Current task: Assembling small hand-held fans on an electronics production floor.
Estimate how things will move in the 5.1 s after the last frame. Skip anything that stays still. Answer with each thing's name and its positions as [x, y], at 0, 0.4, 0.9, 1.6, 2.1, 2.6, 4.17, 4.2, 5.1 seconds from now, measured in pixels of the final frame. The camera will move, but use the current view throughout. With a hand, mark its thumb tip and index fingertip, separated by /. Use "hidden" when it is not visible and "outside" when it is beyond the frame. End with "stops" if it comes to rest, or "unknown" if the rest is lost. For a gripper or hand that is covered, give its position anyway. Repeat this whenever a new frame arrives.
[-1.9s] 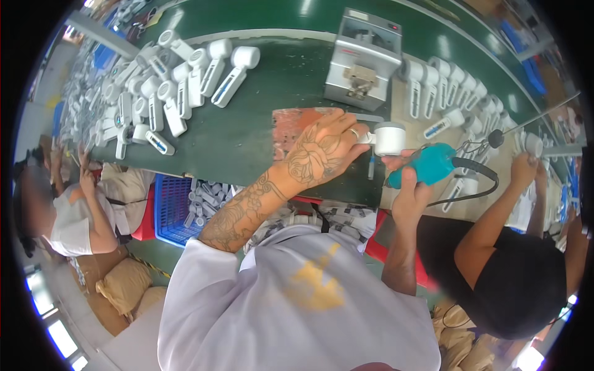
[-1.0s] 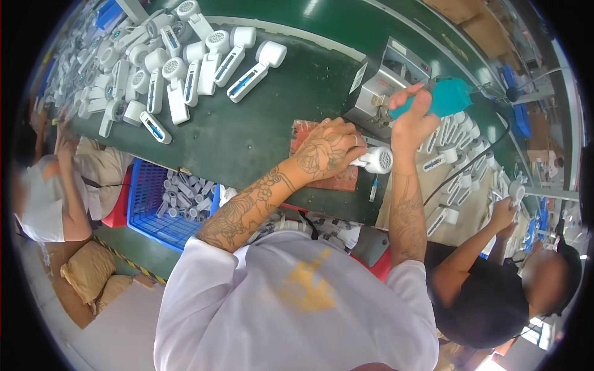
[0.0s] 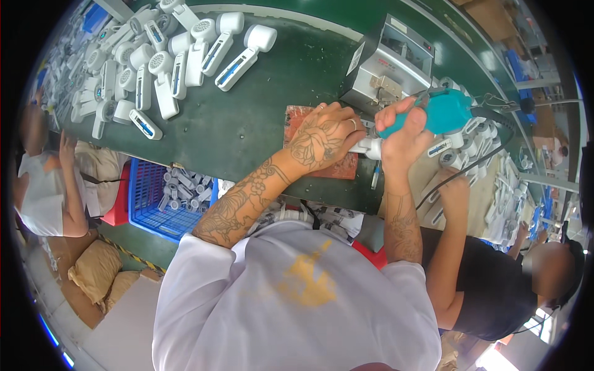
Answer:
teal electric screwdriver: [432, 114] [451, 86] [450, 118] [434, 139] [457, 185] [432, 122] stops
white hand-held fan: [356, 146] [358, 144] [359, 145] [358, 143] [363, 152] [315, 129] [299, 142] [299, 142] [293, 138]
thin metal pry tool: [376, 175] [376, 175] [376, 175] [376, 175] [376, 175] [376, 175] [325, 173] [325, 173] [317, 169]
left hand: [360, 137]/[359, 132] [355, 133]/[355, 129] [355, 134]/[356, 130] [355, 136]/[356, 134] [361, 160]/[359, 144] [306, 119]/[320, 135] [309, 165]/[302, 146] [309, 165]/[302, 146] [308, 166]/[293, 140]
right hand: [421, 109]/[398, 107] [440, 74]/[421, 70] [442, 104]/[416, 97] [422, 137]/[400, 128] [468, 196]/[441, 152] [382, 172]/[403, 164] [336, 195]/[336, 172] [336, 195]/[337, 173] [329, 204]/[330, 172]

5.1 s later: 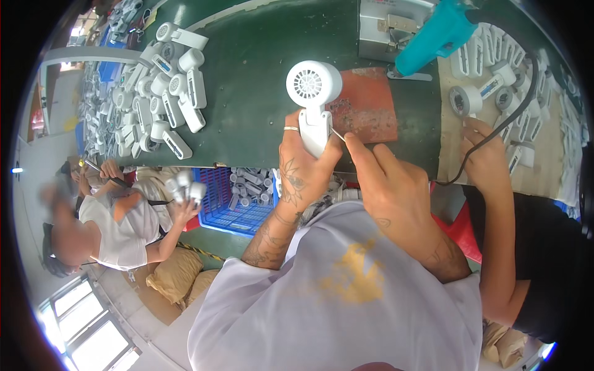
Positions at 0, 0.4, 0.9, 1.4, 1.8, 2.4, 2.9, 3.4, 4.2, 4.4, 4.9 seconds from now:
teal electric screwdriver: [434, 39] [434, 39] [434, 39] [434, 39] [434, 39] [434, 39] [434, 39] [431, 43] [521, 200] [521, 182] [504, 109]
white hand-held fan: [315, 111] [257, 103] [292, 111] [290, 111] [288, 113] [256, 106] [259, 101] [209, 73] stops
white hand-held fan: [470, 119] [470, 119] [470, 119] [470, 119] [470, 119] [470, 119] [470, 119] [470, 119] [469, 115] [452, 121] [387, 106]
thin metal pry tool: [343, 138] [368, 149] [318, 144] [316, 144] [318, 145] [336, 140] [414, 120] [405, 129] [391, 142] stops
left hand: [338, 137]/[317, 114] [287, 118]/[273, 108] [311, 137]/[301, 114] [311, 137]/[297, 111] [320, 136]/[290, 115] [255, 118]/[260, 99] [257, 114]/[269, 97] [229, 94]/[211, 85] [472, 135]/[460, 122] [443, 132]/[439, 114] [391, 120]/[387, 103]
right hand: [369, 176]/[357, 139] [395, 182]/[386, 149] [357, 173]/[336, 141] [357, 176]/[336, 143] [354, 185]/[338, 143] [372, 168]/[362, 143] [418, 134]/[421, 115] [409, 72]/[437, 44] [536, 218]/[517, 166] [514, 188]/[501, 153] [511, 118]/[455, 62]

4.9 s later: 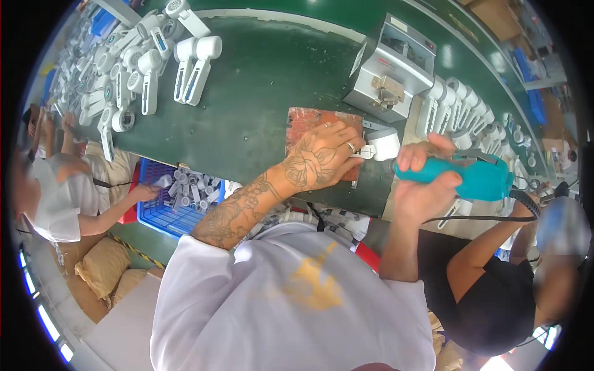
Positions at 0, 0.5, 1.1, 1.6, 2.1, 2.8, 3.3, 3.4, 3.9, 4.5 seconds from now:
teal electric screwdriver: [457, 175] [437, 150] [435, 148] [449, 150] [444, 80] [438, 106] [430, 103] [435, 99] [440, 79] [432, 133]
left hand: [357, 161]/[358, 147] [360, 164]/[362, 145] [359, 166]/[354, 151] [362, 159]/[362, 142] [361, 139]/[363, 129] [361, 138]/[361, 130] [362, 136]/[361, 128] [362, 137]/[360, 129] [362, 138]/[362, 127] [360, 147]/[364, 128]
right hand: [461, 183]/[429, 132] [440, 156]/[410, 114] [434, 153]/[406, 113] [458, 157]/[423, 120] [433, 68]/[416, 68] [421, 96]/[405, 92] [420, 94]/[401, 97] [426, 90]/[409, 89] [429, 68]/[413, 72] [426, 123]/[408, 116]

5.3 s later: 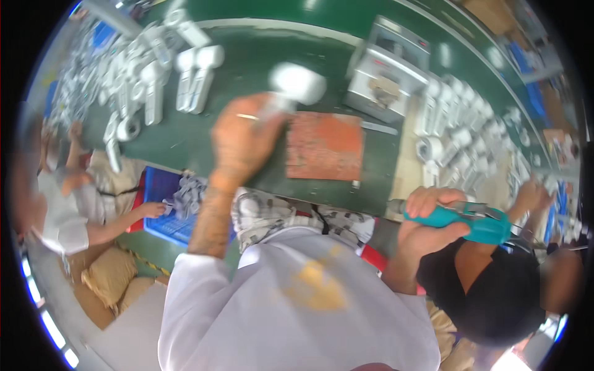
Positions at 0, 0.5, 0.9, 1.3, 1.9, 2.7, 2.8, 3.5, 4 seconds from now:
teal electric screwdriver: [459, 220] [459, 250] [457, 238] [441, 184] [435, 74] [421, 103] [420, 104] [436, 75] [433, 124]
white hand-held fan: [281, 100] [212, 71] stops
white hand-held fan: [430, 165] [430, 164] [408, 159] [364, 154] [352, 145] [348, 142] [348, 142] [356, 140] [354, 140]
left hand: [280, 117]/[273, 102] [432, 192]/[431, 174] [390, 172]/[397, 154] [359, 164]/[356, 151] [356, 155]/[356, 135] [355, 150]/[356, 126] [355, 150]/[356, 126] [353, 144]/[353, 130] [351, 143]/[355, 127]
right hand: [469, 234]/[441, 191] [456, 264]/[442, 225] [452, 250]/[436, 214] [445, 194]/[418, 160] [424, 63]/[409, 65] [404, 98]/[388, 97] [404, 99]/[388, 99] [422, 62]/[408, 66] [426, 119]/[402, 106]

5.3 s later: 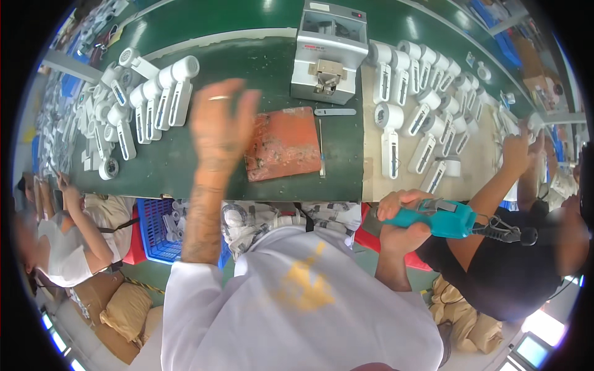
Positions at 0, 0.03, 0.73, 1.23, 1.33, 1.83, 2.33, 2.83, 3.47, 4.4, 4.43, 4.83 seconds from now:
teal electric screwdriver: [433, 219] [435, 220] [438, 194] [374, 39] [368, 41] [365, 66] [359, 71] [367, 41] [366, 87] [438, 200] [437, 200] [441, 218]
white hand-held fan: [390, 138] [390, 138] [339, 141] [310, 132] [308, 129] [309, 129] [309, 129] [315, 128] [315, 125] [195, 92] stops
white hand-held fan: [382, 71] [382, 71] [382, 71] [382, 71] [382, 71] [382, 71] [382, 71] [382, 71] [382, 71] [382, 71] [382, 71] [372, 64]
left hand: [251, 98]/[239, 87] [290, 104]/[277, 94] [339, 148]/[334, 135] [316, 141]/[311, 117] [315, 140]/[310, 115] [314, 138]/[307, 118] [314, 139]/[308, 115] [309, 131]/[307, 115] [306, 130]/[308, 113] [282, 109]/[275, 92] [316, 112]/[310, 94] [388, 72]/[382, 67]
right hand: [428, 234]/[404, 193] [428, 235]/[406, 193] [444, 210]/[409, 166] [355, 31]/[344, 35] [350, 33]/[341, 40] [346, 61]/[333, 64] [341, 66]/[329, 76] [350, 33]/[339, 40] [350, 87]/[334, 81] [442, 219]/[409, 177] [441, 219]/[411, 178] [434, 235]/[411, 195]

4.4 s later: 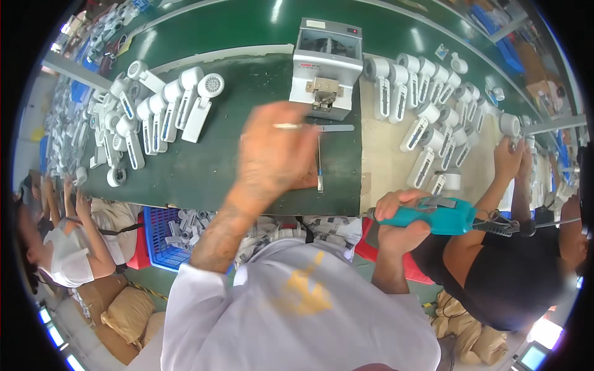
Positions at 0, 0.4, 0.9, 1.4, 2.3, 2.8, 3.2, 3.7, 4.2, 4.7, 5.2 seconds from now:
teal electric screwdriver: [430, 215] [434, 232] [427, 203] [406, 146] [360, 85] [348, 91] [366, 69] [352, 65] [361, 115] [356, 119] [422, 226]
white hand-held fan: [381, 87] [372, 79] [354, 141] [310, 155] [305, 147] [304, 149] [306, 148] [305, 147] [302, 148] [302, 150] [200, 114]
left hand: [312, 129]/[306, 111] [387, 86]/[381, 82] [352, 148]/[352, 130] [315, 160]/[315, 147] [309, 146]/[308, 137] [309, 146]/[308, 134] [310, 149]/[308, 137] [305, 149]/[303, 138] [306, 153]/[308, 136] [306, 156]/[305, 138] [231, 123]/[220, 107]
right hand: [432, 234]/[404, 193] [425, 249]/[406, 210] [417, 213]/[403, 188] [410, 149]/[373, 124] [345, 80]/[329, 81] [333, 92]/[324, 98] [344, 62]/[332, 65] [340, 62]/[330, 69] [346, 115]/[334, 111] [342, 121]/[333, 118] [419, 247]/[395, 205]

